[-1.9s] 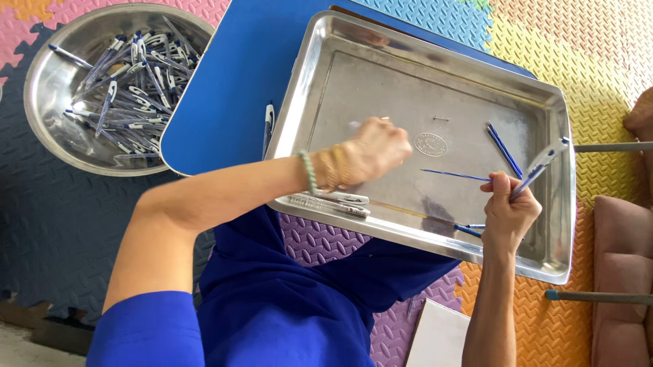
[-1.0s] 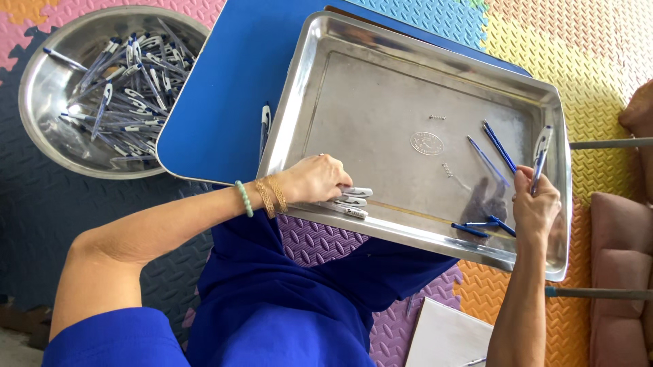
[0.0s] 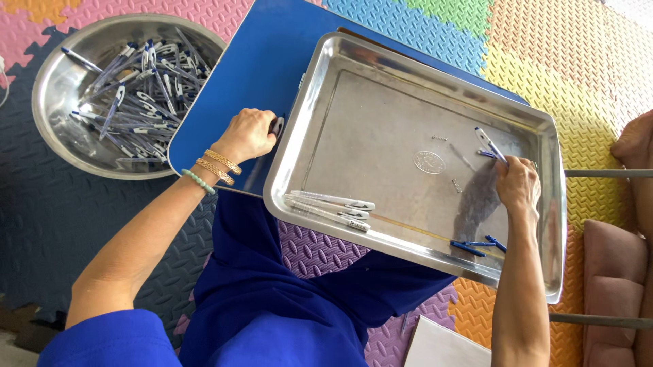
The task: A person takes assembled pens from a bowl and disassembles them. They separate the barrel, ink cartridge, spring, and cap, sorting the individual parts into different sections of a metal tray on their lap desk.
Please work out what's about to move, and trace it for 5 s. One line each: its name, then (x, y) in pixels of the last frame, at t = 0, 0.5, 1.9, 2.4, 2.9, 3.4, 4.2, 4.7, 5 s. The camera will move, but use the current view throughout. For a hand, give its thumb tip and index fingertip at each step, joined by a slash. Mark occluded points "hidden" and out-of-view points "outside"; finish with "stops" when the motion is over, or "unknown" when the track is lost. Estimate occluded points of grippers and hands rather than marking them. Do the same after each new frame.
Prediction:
blue and white retractable pen: (494, 149) (505, 162) (373, 204) (451, 224) (445, 219) (441, 244) (458, 164) (531, 199) (513, 205)
blue ink cartridge: (492, 155) (502, 140) stops
blue and white retractable pen: (276, 128) (251, 138) (374, 188) (358, 205) (361, 212) (363, 214) (358, 229) (352, 246) (371, 243)
blue pen plunger cap: hidden hidden hidden hidden hidden hidden (411, 194) (480, 209) (461, 221)
left hand: (269, 132)/(265, 133) (268, 110)/(262, 110) (373, 199)/(380, 168) (362, 203)/(376, 181) (370, 215)/(383, 194) (372, 218)/(378, 197) (367, 233)/(385, 218) (360, 251)/(391, 230) (394, 252)/(415, 232)
right hand: (499, 163)/(501, 159) (501, 172)/(498, 176) (359, 223)/(348, 234) (403, 209)/(404, 206) (391, 201)/(397, 201) (379, 205)/(390, 211) (437, 173)/(420, 184) (511, 199)/(497, 202) (490, 208)/(480, 212)

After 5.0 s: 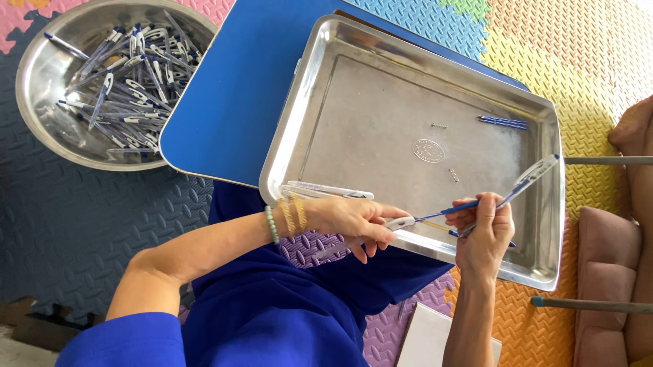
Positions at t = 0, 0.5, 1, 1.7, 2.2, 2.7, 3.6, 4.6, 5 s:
blue and white retractable pen: (513, 192) (543, 220) (488, 195) (521, 174) (560, 147) (516, 136) (348, 179) (356, 153) (373, 149)
blue and white retractable pen: (369, 231) (368, 222) (376, 215) (419, 137) (347, 176) (330, 189) (319, 189) stops
blue pen plunger cap: (460, 208) (496, 233) (489, 239) (480, 246) stops
blue ink cartridge: (428, 216) (433, 217) (436, 213) (473, 186) (501, 145) (483, 137) (494, 126) stops
bunch of blue and white pens: hidden hidden hidden hidden hidden hidden hidden (106, 108) (121, 111)
left hand: (393, 240)/(414, 220) (389, 233)/(417, 217) (403, 225)/(423, 205) (424, 155)/(423, 152) (380, 184)/(359, 180) (345, 197)/(352, 192) (215, 138)/(236, 122) (147, 118)/(80, 113) (144, 122)/(98, 114)
right hand: (489, 195)/(479, 199) (517, 228)/(513, 234) (459, 209)/(452, 208) (503, 184)/(502, 189) (537, 151)/(532, 153) (506, 151)/(501, 144) (356, 196)/(352, 184) (353, 169)/(344, 161) (369, 164)/(360, 161)

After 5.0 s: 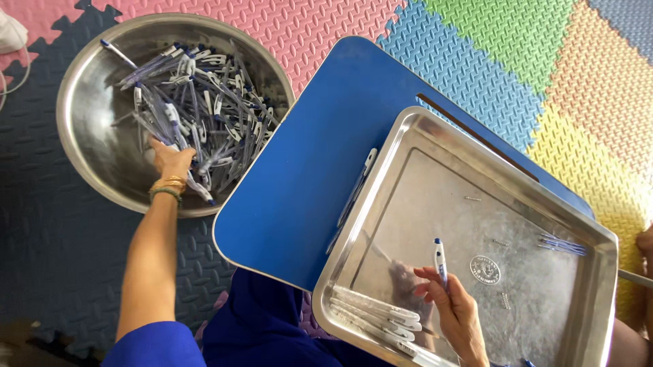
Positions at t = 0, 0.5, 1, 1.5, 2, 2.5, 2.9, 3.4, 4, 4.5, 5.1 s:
blue and white retractable pen: (441, 267) (445, 268) (466, 297) (479, 329) (476, 326) (476, 325) (509, 347) (504, 357) outside outside outside
bunch of blue and white pens: (171, 138) (156, 155) (268, 180) (329, 184) (332, 169) (330, 176) stops
blue and white retractable pen: hidden hidden hidden hidden hidden hidden (288, 199) (280, 213) (351, 306) (397, 331) (405, 321)
left hand: (192, 152)/(147, 137) (179, 166)/(159, 136) (279, 210)/(281, 144) (355, 201)/(334, 152) (329, 167)/(321, 152) (327, 163)/(321, 154) (311, 166)/(317, 144) (297, 222)/(290, 204) (367, 297)/(382, 280) (409, 315)/(423, 317) (414, 318)/(426, 303)
right hand: (434, 284)/(422, 274) (439, 287)/(427, 275) (455, 317)/(443, 300) (465, 348)/(453, 333) (461, 345)/(449, 328) (459, 344)/(446, 327) (494, 345)/(466, 347) (491, 355)/(462, 355) outside (445, 355)/(451, 353) (441, 352)/(450, 355)

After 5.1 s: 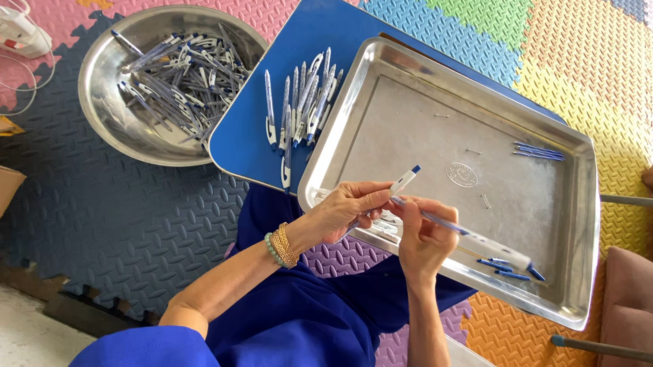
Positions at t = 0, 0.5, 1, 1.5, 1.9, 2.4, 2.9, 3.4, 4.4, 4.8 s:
blue and white retractable pen: (463, 232) (501, 224) (454, 172) (490, 178) (525, 219) (469, 201) (429, 188) (430, 190) (474, 176) (508, 150)
blue and white retractable pen: (380, 201) (375, 204) (376, 207) (370, 206) (342, 183) (369, 172) (367, 160) (351, 187) stops
blue pen plunger cap: hidden hidden hidden (436, 198) (490, 242) (496, 244) stops
blue ink cartridge: hidden hidden hidden hidden hidden (401, 200) (433, 199) (432, 202) (525, 169) (534, 172)
left hand: (386, 193)/(397, 184) (388, 187)/(401, 189) (396, 196)/(410, 202) (392, 202)/(404, 200) (371, 196)/(364, 190) (382, 179)/(382, 179) (366, 168)/(363, 167) (413, 194)/(400, 184) (345, 98)/(349, 76) (282, 126)/(276, 100)
right hand: (405, 201)/(414, 204) (448, 190)/(423, 195) (424, 184)/(416, 191) (471, 185)/(459, 206) (516, 233)/(521, 264) (451, 213)/(446, 197) (426, 202)/(429, 199) (427, 209)/(441, 204) (472, 191)/(478, 187) (509, 169)/(510, 168)

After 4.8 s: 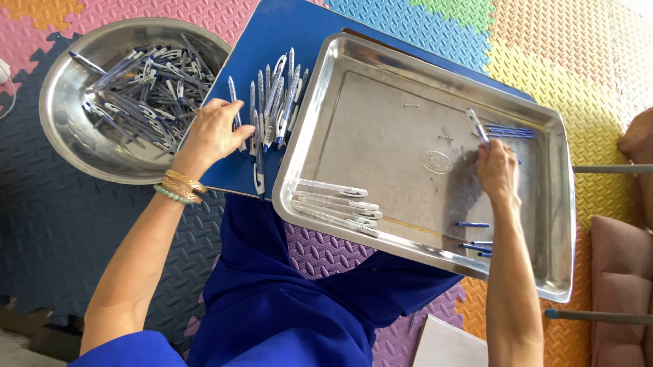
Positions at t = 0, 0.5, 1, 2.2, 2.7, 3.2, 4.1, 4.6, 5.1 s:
blue and white retractable pen: (480, 131) (524, 143) (488, 194) (441, 198) (436, 221) (436, 222) (437, 170) (521, 186) (490, 197)
blue ink cartridge: (505, 150) (500, 137) stops
blue and white retractable pen: (236, 114) (222, 122) (237, 119) (348, 211) (344, 211) (348, 211) (344, 222) (333, 217) (389, 142)
blue pen plunger cap: hidden hidden hidden hidden hidden hidden (391, 190) (467, 212) (471, 207)
left hand: (252, 130)/(243, 104) (247, 120)/(235, 118) (238, 123)/(239, 110) (355, 213)/(370, 197) (353, 211)/(370, 196) (356, 214)/(371, 191) (355, 220)/(376, 202) (345, 222)/(365, 202) (395, 156)/(396, 159)
right hand: (482, 149)/(484, 148) (503, 158)/(488, 158) (476, 195)/(457, 207) (429, 196)/(398, 183) (386, 204)/(396, 207) (382, 202)/(394, 204) (401, 179)/(390, 188) (497, 200)/(483, 210) (470, 206)/(469, 208)

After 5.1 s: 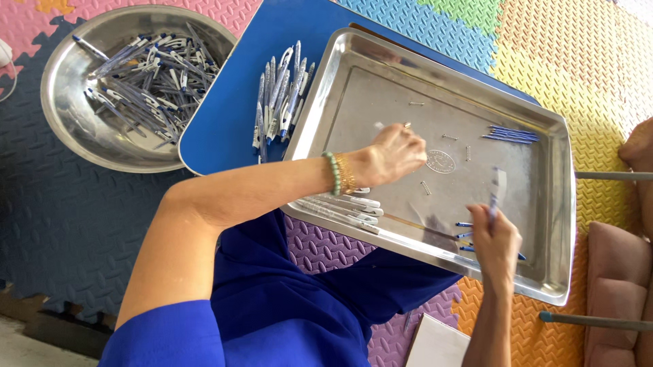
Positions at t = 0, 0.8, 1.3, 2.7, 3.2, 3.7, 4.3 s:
blue and white retractable pen: (494, 199) (462, 171) (520, 147) (390, 163) (418, 140) (456, 158) (431, 207)
blue and white retractable pen: (396, 140) (406, 129) (333, 172) (354, 190) (354, 190) (354, 190) hidden
blue pen plunger cap: (475, 208) (475, 223) stops
blue ink cartridge: hidden (450, 174) (497, 160) (503, 159) stops
blue and white retractable pen: hidden hidden (263, 146) (256, 137) (240, 137) (313, 157) (353, 190)
left hand: (401, 154)/(401, 157) (403, 140)/(399, 141) (353, 190)/(345, 182) (265, 150)/(265, 149) (251, 145)/(247, 143) (318, 161)/(327, 150) (363, 195)/(372, 176)
right hand: (474, 206)/(473, 209) (468, 184)/(469, 179) (516, 163)/(522, 162) (388, 175)/(390, 172) (419, 154)/(419, 155) (440, 155)/(421, 174) (385, 188)/(391, 188)

